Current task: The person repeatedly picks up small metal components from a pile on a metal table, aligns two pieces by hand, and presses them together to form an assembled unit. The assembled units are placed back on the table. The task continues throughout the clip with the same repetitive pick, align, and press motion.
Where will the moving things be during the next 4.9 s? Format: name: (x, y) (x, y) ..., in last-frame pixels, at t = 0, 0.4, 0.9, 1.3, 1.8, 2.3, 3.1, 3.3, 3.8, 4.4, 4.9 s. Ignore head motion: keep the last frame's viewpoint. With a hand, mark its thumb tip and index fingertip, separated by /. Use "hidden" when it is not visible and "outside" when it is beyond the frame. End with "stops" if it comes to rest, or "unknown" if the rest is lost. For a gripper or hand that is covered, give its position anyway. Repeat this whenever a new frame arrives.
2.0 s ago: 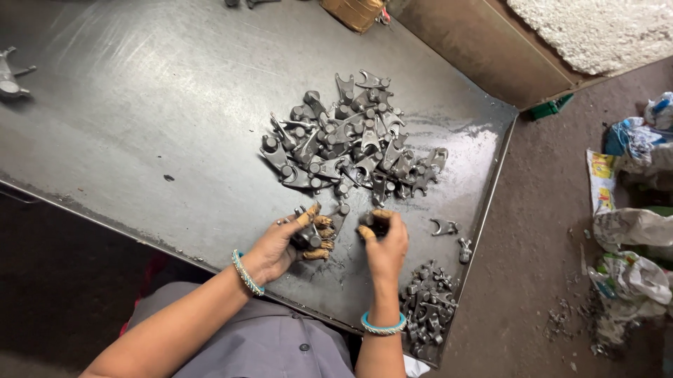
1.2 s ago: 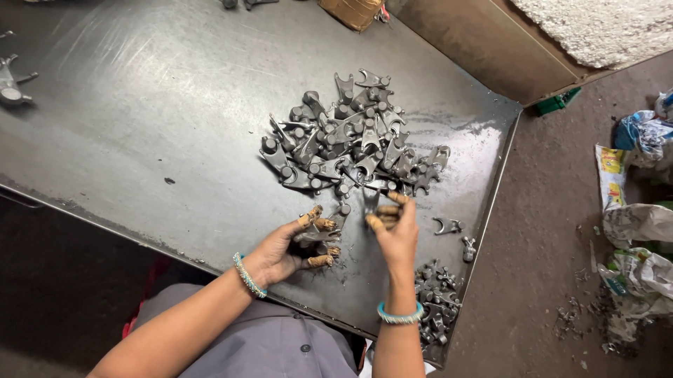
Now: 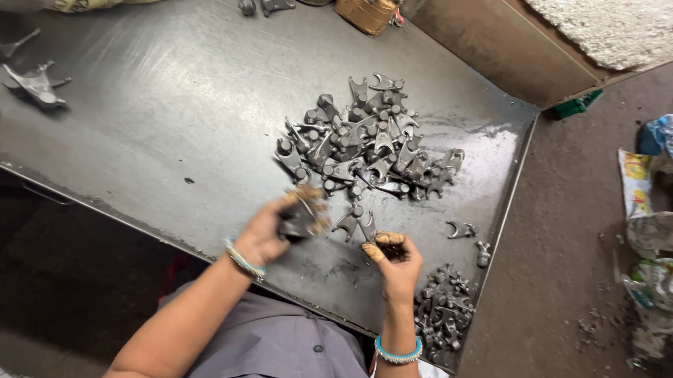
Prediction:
bunch of grey metal forks: (299, 218) (68, 90) (39, 87) (39, 87) (39, 87) (39, 87) hidden hidden hidden hidden hidden
grey metal shift fork: (369, 228) (354, 233) (333, 228) (274, 115) hidden hidden hidden hidden hidden hidden hidden
grey metal shift fork: (349, 222) (349, 222) (349, 222) (346, 222) (345, 223) (365, 246) (346, 241) (297, 227) (292, 226) hidden hidden
bunch of grey metal forks: hidden hidden hidden hidden (296, 162) (307, 196) (339, 218) (339, 223) (342, 240) (301, 216) (293, 221)
grey metal shift fork: hidden hidden hidden hidden hidden hidden hidden (338, 208) (338, 208) (340, 210) (388, 232)
left hand: (297, 186)/(317, 184) (40, 76)/(88, 67) (333, 218)/(330, 210) (306, 111)/(299, 115) (314, 123)/(314, 77) (311, 202)/(302, 166) (316, 217)/(326, 211) (305, 200)/(322, 211) (309, 210)/(321, 210) (290, 189)/(311, 199) (302, 205)/(309, 205)
right hand: (370, 246)/(382, 237) (352, 248)/(369, 240) (340, 242)/(355, 233) (362, 228)/(352, 203) (345, 233)/(361, 216) (360, 260)/(381, 243) (365, 247)/(364, 238) (356, 221)/(359, 205) (367, 250)/(382, 238) (333, 224)/(353, 205) (390, 242)/(399, 230)

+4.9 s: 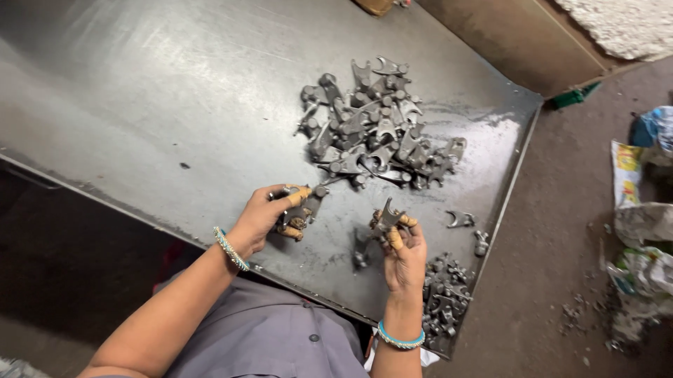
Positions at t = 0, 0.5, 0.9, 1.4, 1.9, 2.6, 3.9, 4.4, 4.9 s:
bunch of grey metal forks: (291, 208) (316, 226) (319, 223) (294, 210) (324, 240) (42, 30) outside stops
grey metal shift fork: (387, 220) (387, 230) (328, 216) (301, 203) hidden hidden hidden hidden hidden
grey metal shift fork: (361, 250) (361, 250) (361, 250) (362, 245) (347, 236) hidden hidden hidden hidden
grey metal shift fork: (313, 202) (313, 202) (313, 202) (313, 202) (313, 202) (331, 213) (337, 223) hidden hidden
grey metal shift fork: hidden hidden hidden hidden hidden hidden hidden (339, 179) (367, 235)
left hand: (301, 193)/(307, 193) (327, 213)/(334, 206) (316, 192)/(340, 198) (286, 181)/(311, 186) (322, 215)/(340, 219) (48, 57)/(110, 39) (321, 181)/(333, 184) (337, 125)/(323, 87) (335, 176)/(329, 144)
right hand: (389, 231)/(397, 218) (396, 241)/(394, 225) (359, 243)/(365, 231) (362, 250)/(370, 240) (362, 242)/(360, 231) (340, 223)/(348, 201) (355, 218)/(356, 206) (318, 191)/(333, 176) (354, 249)/(380, 234)

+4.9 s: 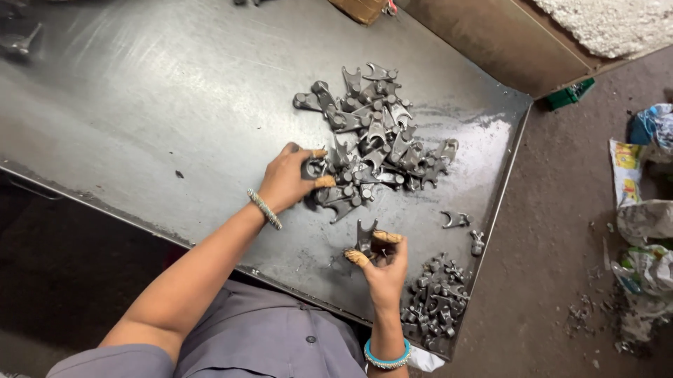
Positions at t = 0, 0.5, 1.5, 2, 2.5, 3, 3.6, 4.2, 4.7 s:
grey metal shift fork: (365, 237) (367, 241) (292, 228) hidden hidden hidden hidden hidden hidden
bunch of grey metal forks: (314, 168) (278, 199) (289, 229) (308, 248) (288, 224) (287, 226) (315, 251) (182, 152) (60, 66)
grey metal shift fork: hidden (347, 217) (356, 239) (363, 238) (295, 220) hidden hidden hidden hidden
grey metal shift fork: hidden hidden (345, 203) (345, 203) (340, 209) (360, 236) (351, 236) hidden hidden
left hand: (331, 180)/(323, 149) (305, 205)/(301, 188) (290, 199)/(310, 204) (319, 227)/(337, 225) (288, 196)/(309, 195) (287, 202)/(308, 199) (323, 227)/(339, 223) (136, 106)/(195, 109) (23, 36)/(56, 40)
right hand: (352, 252)/(378, 236) (366, 258)/(376, 245) (363, 250)/(370, 242) (378, 245)/(372, 242) (347, 224)/(350, 202) (357, 246)/(377, 236) (378, 240)/(372, 237) (390, 244)/(383, 241) (393, 251)/(387, 246)

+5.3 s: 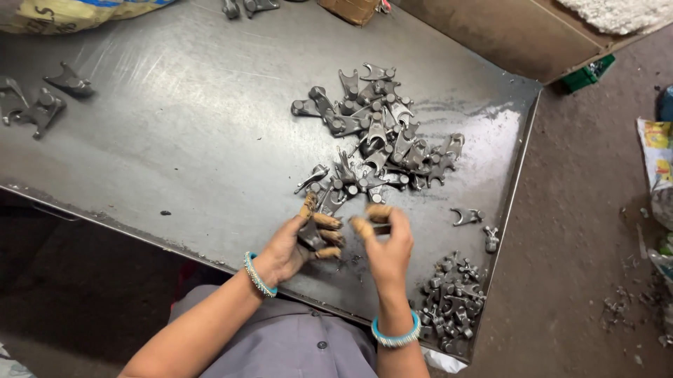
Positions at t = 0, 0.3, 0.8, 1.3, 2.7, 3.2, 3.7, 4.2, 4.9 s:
grey metal shift fork: (310, 235) (295, 214) (317, 222) (312, 227) hidden hidden hidden hidden hidden
grey metal shift fork: (374, 191) (377, 193) (393, 235) (387, 231) (527, 371) hidden hidden hidden hidden
grey metal shift fork: hidden hidden (343, 207) (343, 207) (343, 207) (342, 210) (333, 225) (327, 251) (295, 230)
grey metal shift fork: hidden hidden hidden hidden hidden hidden (358, 223) (361, 236) (387, 213)
left hand: (310, 207)/(331, 217) (320, 217)/(316, 208) (337, 227)/(335, 215) (332, 229)/(338, 225) (191, 144)/(185, 132) (304, 177)/(306, 164) (317, 209)/(328, 207) (338, 220)/(347, 228) (297, 193)/(315, 197)
right hand: (356, 222)/(373, 213) (367, 202)/(393, 190) (390, 250)/(416, 238) (404, 246)/(397, 236) (518, 358)/(526, 359) (338, 225)/(350, 201) (349, 239)/(361, 212) (371, 250)/(379, 240) (385, 232)/(401, 217)

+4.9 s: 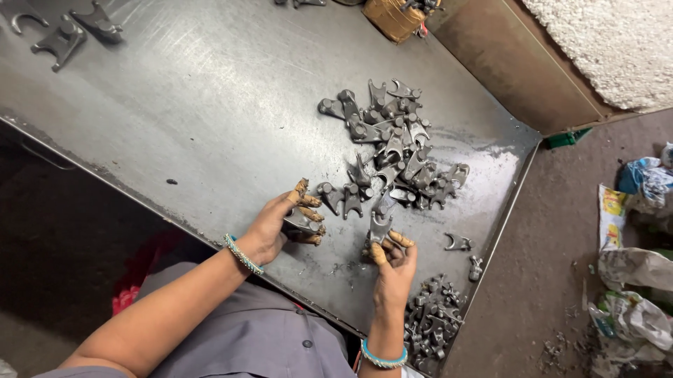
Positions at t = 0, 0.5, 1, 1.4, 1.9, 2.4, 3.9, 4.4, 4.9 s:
grey metal shift fork: (300, 226) (331, 251) (314, 238) (324, 246) (300, 211) hidden hidden hidden hidden
grey metal shift fork: (380, 227) (339, 234) hidden hidden hidden hidden hidden hidden hidden
grey metal shift fork: (386, 204) (384, 205) (376, 220) (374, 234) (355, 228) (381, 259) hidden hidden hidden
grey metal shift fork: (352, 202) (352, 202) (352, 202) (352, 202) (352, 202) (352, 202) (352, 202) (360, 245) (353, 256)
grey metal shift fork: (331, 196) (331, 196) (331, 196) (331, 196) (331, 196) (331, 196) (342, 216) stops
left hand: (299, 189)/(315, 197) (333, 213)/(350, 224) (319, 208)/(334, 210) (323, 210)/(342, 219) (290, 174)/(315, 179) unknown
right hand: (375, 245)/(392, 233) (378, 226)/(390, 219) (389, 230)/(390, 226) (394, 242)/(383, 237) (377, 234)/(365, 230) (398, 271)/(389, 266) (364, 247)/(378, 236) (355, 251)/(367, 232) (362, 267)/(376, 241)

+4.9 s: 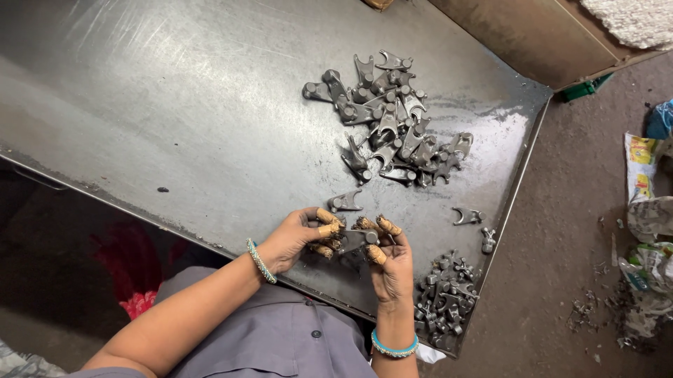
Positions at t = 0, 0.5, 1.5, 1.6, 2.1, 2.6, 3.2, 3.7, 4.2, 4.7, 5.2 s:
grey metal shift fork: (357, 242) (519, 328) hidden hidden hidden hidden hidden hidden hidden hidden hidden
grey metal shift fork: (345, 202) (343, 201) (365, 230) (372, 234) (349, 223) outside hidden hidden hidden hidden hidden
grey metal shift fork: (354, 162) (354, 162) (354, 162) (354, 162) (354, 162) (348, 153) (348, 210) (368, 233) (373, 241) (316, 244) (295, 235)
grey metal shift fork: hidden hidden hidden hidden hidden hidden hidden (354, 217) (354, 217) (354, 217) (374, 223)
pair of grey metal forks: (325, 89) (325, 89) (325, 89) (325, 89) (325, 89) (325, 89) (335, 101) (327, 172) (326, 182) stops
left hand: (334, 226)/(337, 223) (334, 216)/(334, 193) (328, 227)/(329, 211) (329, 226)/(332, 209) (344, 211)/(344, 213) outside (342, 137)/(354, 72) (324, 209)/(335, 154) (323, 233)/(324, 218) (316, 207)/(339, 227) (308, 203)/(325, 216)
right hand: (372, 249)/(384, 222) (503, 307)/(517, 310) (370, 238)/(377, 235) (388, 236)/(384, 233) (367, 214)/(361, 215) (340, 161)/(352, 141) (349, 218)/(361, 209) (373, 246)/(381, 233) (399, 244)/(388, 239) (358, 247)/(365, 233) (377, 232)/(382, 222)

